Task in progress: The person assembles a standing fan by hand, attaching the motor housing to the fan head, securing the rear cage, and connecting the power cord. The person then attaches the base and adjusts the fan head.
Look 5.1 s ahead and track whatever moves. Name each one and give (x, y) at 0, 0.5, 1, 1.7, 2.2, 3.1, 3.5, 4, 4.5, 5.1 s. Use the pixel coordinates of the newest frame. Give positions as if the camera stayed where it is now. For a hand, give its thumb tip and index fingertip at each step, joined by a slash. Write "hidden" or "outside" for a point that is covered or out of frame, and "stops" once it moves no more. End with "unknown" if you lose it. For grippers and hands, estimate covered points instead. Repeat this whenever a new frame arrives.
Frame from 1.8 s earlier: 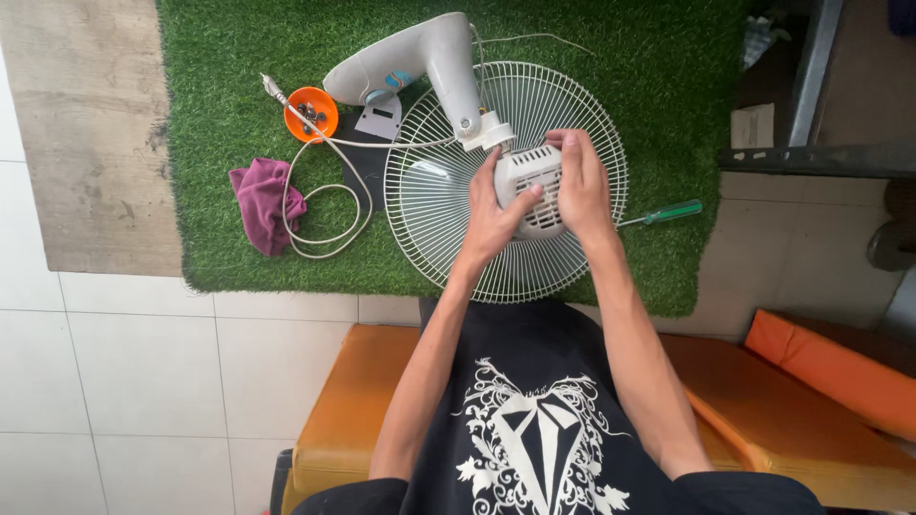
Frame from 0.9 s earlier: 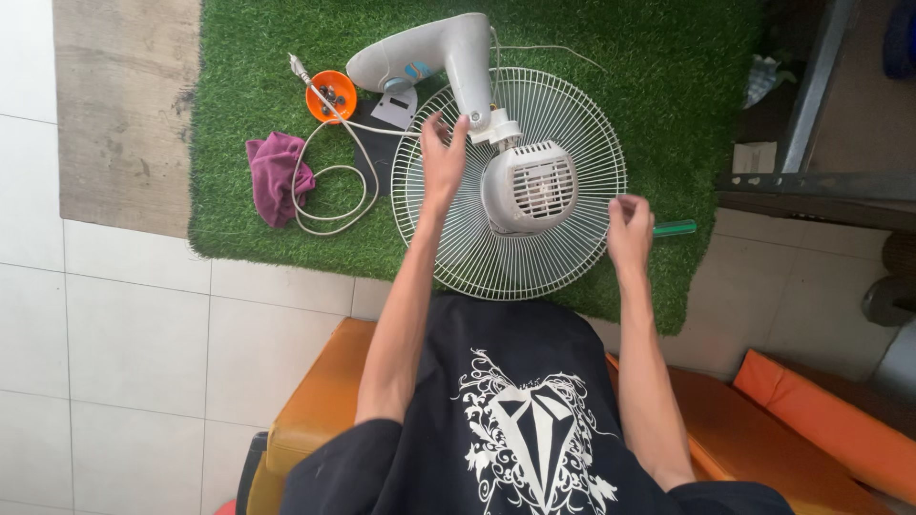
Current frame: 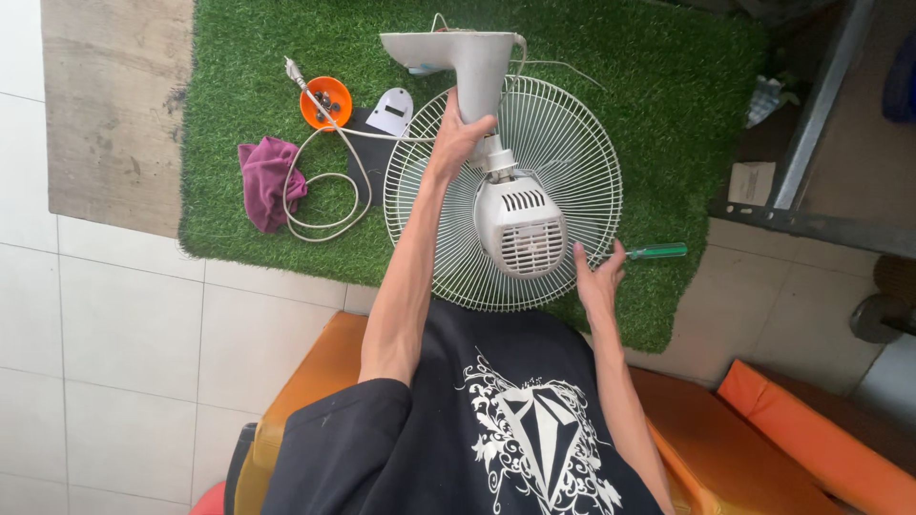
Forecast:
white electric fan: (498, 172) (495, 167) (493, 161) (488, 163) (488, 162) (496, 170) (499, 182) (495, 183) (523, 165) (545, 153)
left hand: (491, 120)/(473, 83) (498, 102)/(472, 85) (479, 43)/(477, 76) (463, 47)/(487, 71) (489, 34)/(502, 64) (431, 53)/(446, 56) (403, 69)/(421, 67) (391, 83)/(406, 79) (382, 105)/(393, 92) (429, 195)/(446, 174)
right hand: (577, 248)/(621, 243) (479, 251)/(516, 187) (482, 249)/(513, 191) (479, 252)/(508, 194) (477, 257)/(508, 200) (563, 276)/(562, 287) (569, 268)/(570, 277) (586, 265)/(576, 275) (637, 213)/(639, 221) (670, 126)/(669, 131)

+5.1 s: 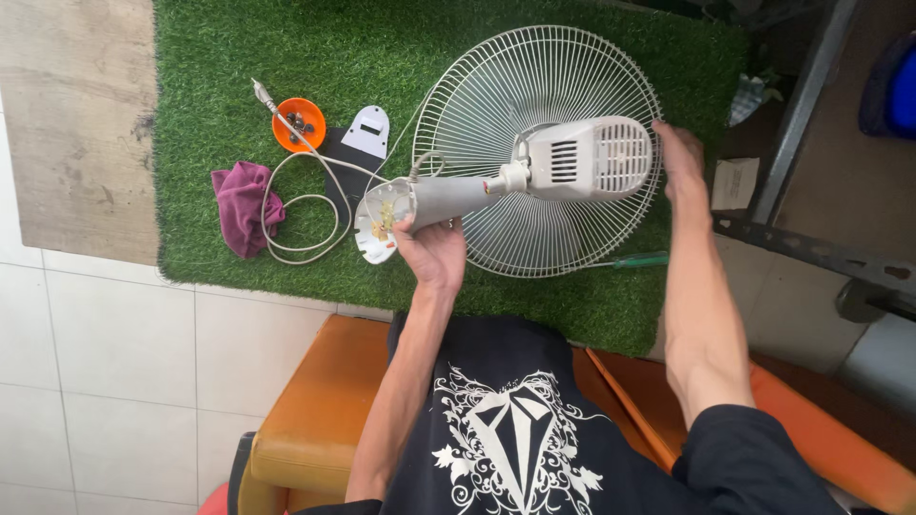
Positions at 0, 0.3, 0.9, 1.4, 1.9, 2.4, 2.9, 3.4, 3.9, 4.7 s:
white electric fan: (527, 163) (520, 161) (543, 184) (553, 198) (529, 199) (519, 197) (507, 207) (501, 214) (518, 200) (513, 198)
thin white pull string: (405, 126) (405, 126) (405, 126) (405, 126) (410, 196) (393, 202) (315, 314) (352, 290) hidden hidden
left hand: (406, 216)/(423, 191) (400, 213)/(422, 187) (427, 238)/(453, 233) (393, 229)/(391, 207) (411, 231)/(416, 229) (357, 228)/(365, 233) (286, 271)/(295, 288) (291, 284)/(275, 259) (411, 244)/(430, 238) (408, 248)/(425, 251)
right hand: (657, 127)/(657, 131) (684, 152)/(690, 144) (432, 242)/(450, 226) (451, 251)/(469, 232) (461, 280)/(469, 260) (451, 264)/(451, 252) (454, 267)/(445, 257) (468, 266)/(458, 260) (472, 267)/(461, 266) (495, 289)/(496, 257)

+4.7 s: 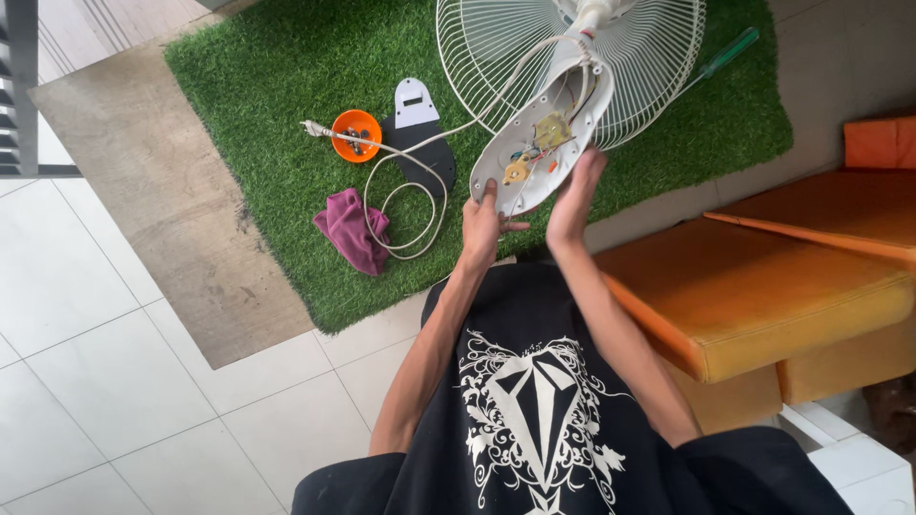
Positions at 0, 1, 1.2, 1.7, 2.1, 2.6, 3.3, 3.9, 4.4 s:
white electric fan: (567, 74) (585, 100) (583, 95) (575, 82) (581, 86) (591, 85) (602, 63) (596, 58) (590, 48)
white power cord with plug: (412, 169) (412, 169) (412, 169) (412, 169) (412, 169) (412, 169) (427, 195) (436, 180) (420, 180)
dark gray base cover plate: (422, 152) (422, 152) (422, 152) (422, 152) (422, 152) (422, 152) (422, 152) (414, 147) (400, 143)
thin white pull string: hidden (492, 246) (503, 229) hidden hidden hidden hidden hidden hidden
left hand: (491, 182)/(508, 181) (495, 180)/(510, 201) (492, 175)/(509, 194) (486, 171)/(504, 183) (492, 175)/(510, 189) (489, 191)/(500, 182) (417, 192)/(413, 189) (431, 161)/(421, 161) (417, 160)/(410, 162)
right hand: (593, 159)/(579, 138) (500, 218)/(496, 222) (523, 198)/(517, 199) (605, 158)/(586, 150) (570, 154)/(556, 142) (582, 147)/(570, 165) (585, 152)/(572, 156) (579, 152)/(571, 155) (576, 148)/(566, 158)

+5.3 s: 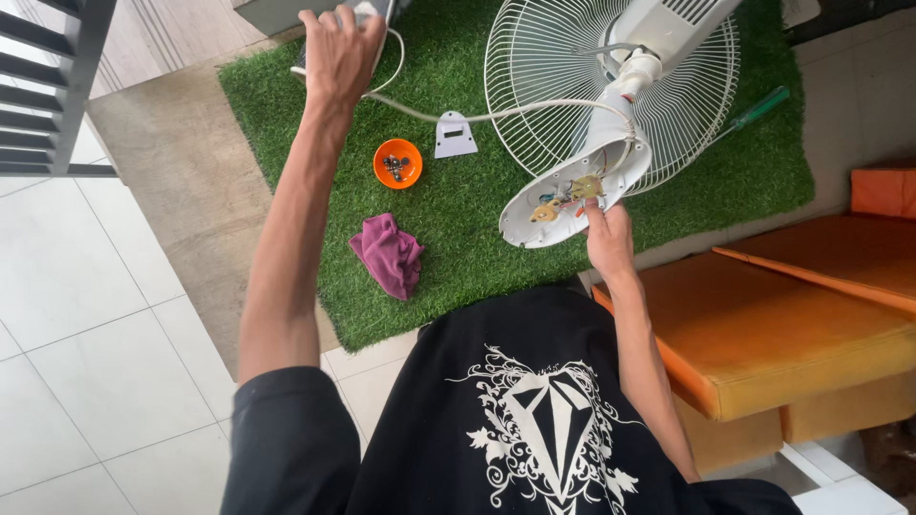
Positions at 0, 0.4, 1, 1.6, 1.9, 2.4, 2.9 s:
white electric fan: (613, 100) (626, 104) (605, 123) (619, 106) (617, 108) (604, 114) (605, 119)
white power cord with plug: (389, 97) (387, 138) stops
dark gray base cover plate: (358, 36) (313, 67) (531, 221) (578, 203) (578, 209) (570, 212) (585, 203)
left hand: (364, 32)/(362, 16) (341, 72)/(336, 55) (490, 197)/(508, 195) (529, 186)/(530, 175) (528, 190)/(534, 170) (518, 189)/(526, 171) (522, 174)/(540, 178)
right hand: (591, 199)/(582, 209) (593, 200)/(582, 209) (591, 195)/(581, 211) (613, 182)/(609, 190) (609, 192)/(590, 170) (587, 218)/(612, 190) (601, 210)/(608, 208)

